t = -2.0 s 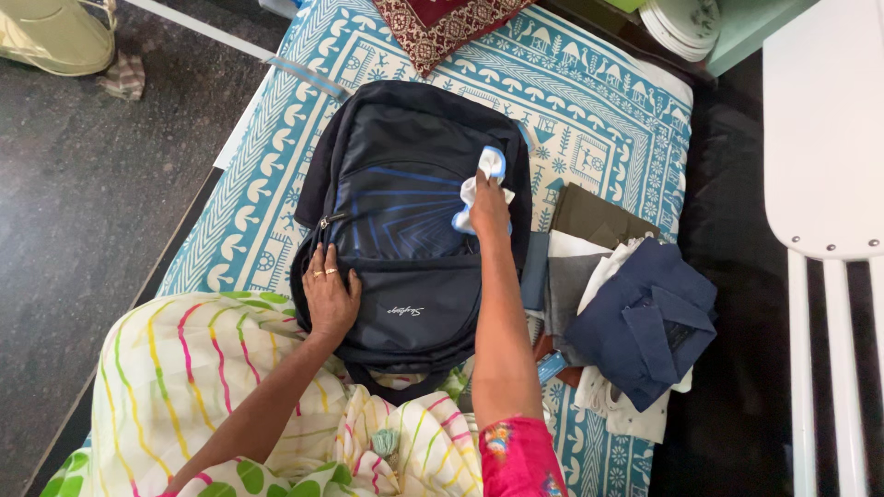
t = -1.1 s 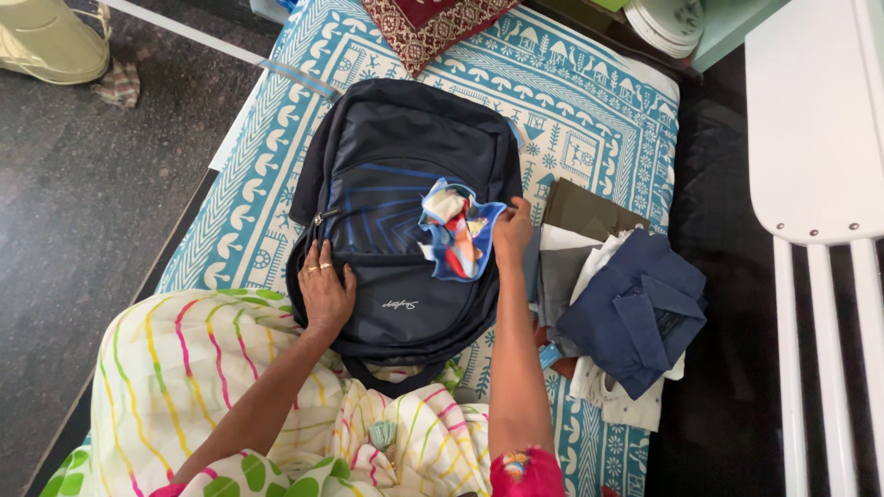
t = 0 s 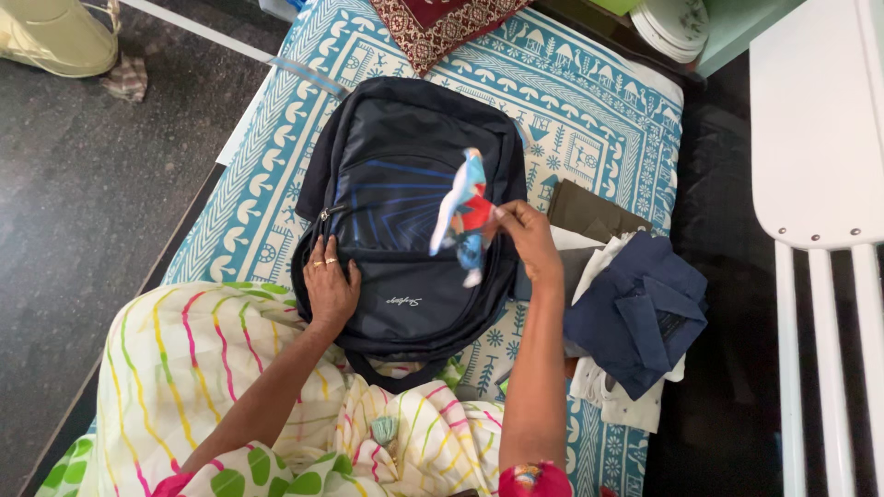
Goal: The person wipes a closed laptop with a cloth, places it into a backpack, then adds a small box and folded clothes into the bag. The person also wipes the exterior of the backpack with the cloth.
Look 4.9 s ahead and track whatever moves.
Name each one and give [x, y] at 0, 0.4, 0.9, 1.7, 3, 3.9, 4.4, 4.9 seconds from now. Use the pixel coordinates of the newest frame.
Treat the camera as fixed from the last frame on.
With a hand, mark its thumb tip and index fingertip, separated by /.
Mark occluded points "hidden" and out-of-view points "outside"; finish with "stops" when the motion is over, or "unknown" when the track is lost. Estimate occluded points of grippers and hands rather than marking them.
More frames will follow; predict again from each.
small blue multicolored cloth: [467, 217] [483, 241] [423, 255] [486, 158] [430, 207] [427, 206] [430, 207] [439, 178]
left hand: [351, 263]/[330, 238] [352, 263]/[330, 238] [352, 264]/[331, 238] [353, 265]/[331, 239] [351, 264]/[329, 238] [352, 264]/[330, 239] [352, 264]/[330, 238] [352, 263]/[312, 241]
right hand: [499, 212]/[494, 218] [504, 207]/[500, 198] [455, 248]/[447, 242] [483, 190]/[484, 175] [436, 217]/[442, 200] [436, 204]/[445, 210] [416, 227]/[441, 202] [433, 196]/[440, 172]

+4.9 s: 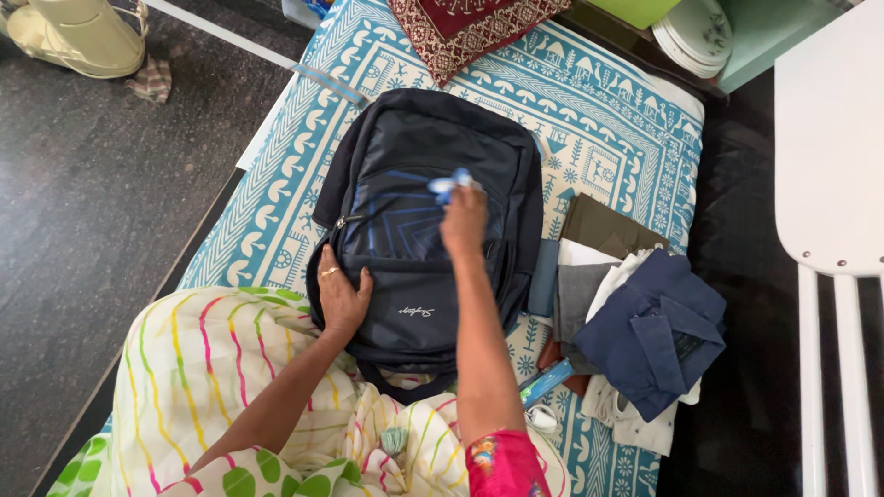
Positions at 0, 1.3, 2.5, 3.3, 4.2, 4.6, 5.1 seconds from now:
small blue multicolored cloth: [454, 186] [415, 250] [483, 268] [413, 149] [516, 314] [498, 306] [490, 311]
left hand: [365, 269]/[327, 246] [355, 270]/[337, 288] [348, 267]/[342, 267] [343, 260]/[338, 286] [340, 259]/[333, 282] [339, 258]/[325, 277] [354, 269]/[324, 262]
right hand: [448, 205]/[455, 181] [427, 265]/[417, 247] [493, 286]/[491, 265] [410, 189]/[388, 158] [524, 322]/[515, 294] [500, 310]/[506, 287] [490, 302]/[499, 292]

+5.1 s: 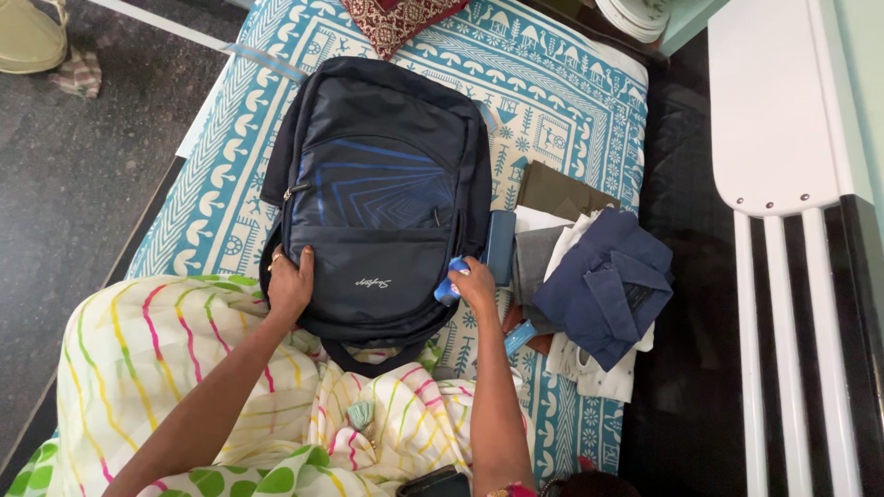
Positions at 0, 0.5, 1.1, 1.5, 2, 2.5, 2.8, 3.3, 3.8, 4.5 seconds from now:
small blue multicolored cloth: [452, 280] [490, 258] [463, 274] [454, 272] [483, 269] [411, 258] [400, 251] [348, 232] [402, 195] [434, 175]
left hand: [307, 249]/[277, 245] [306, 248]/[278, 243] [303, 245]/[281, 240] [320, 254]/[285, 238] [331, 260]/[299, 247] [326, 263]/[290, 243] [329, 269]/[293, 234] [331, 280]/[299, 235] [334, 281]/[299, 235] [335, 283]/[306, 238]
right hand: [451, 272]/[460, 262] [495, 260]/[496, 247] [463, 273]/[462, 262] [441, 263]/[457, 258] [470, 270]/[479, 255] [394, 280]/[400, 248] [406, 280]/[399, 250] [361, 258]/[344, 235] [398, 220]/[399, 189] [436, 190]/[440, 168]

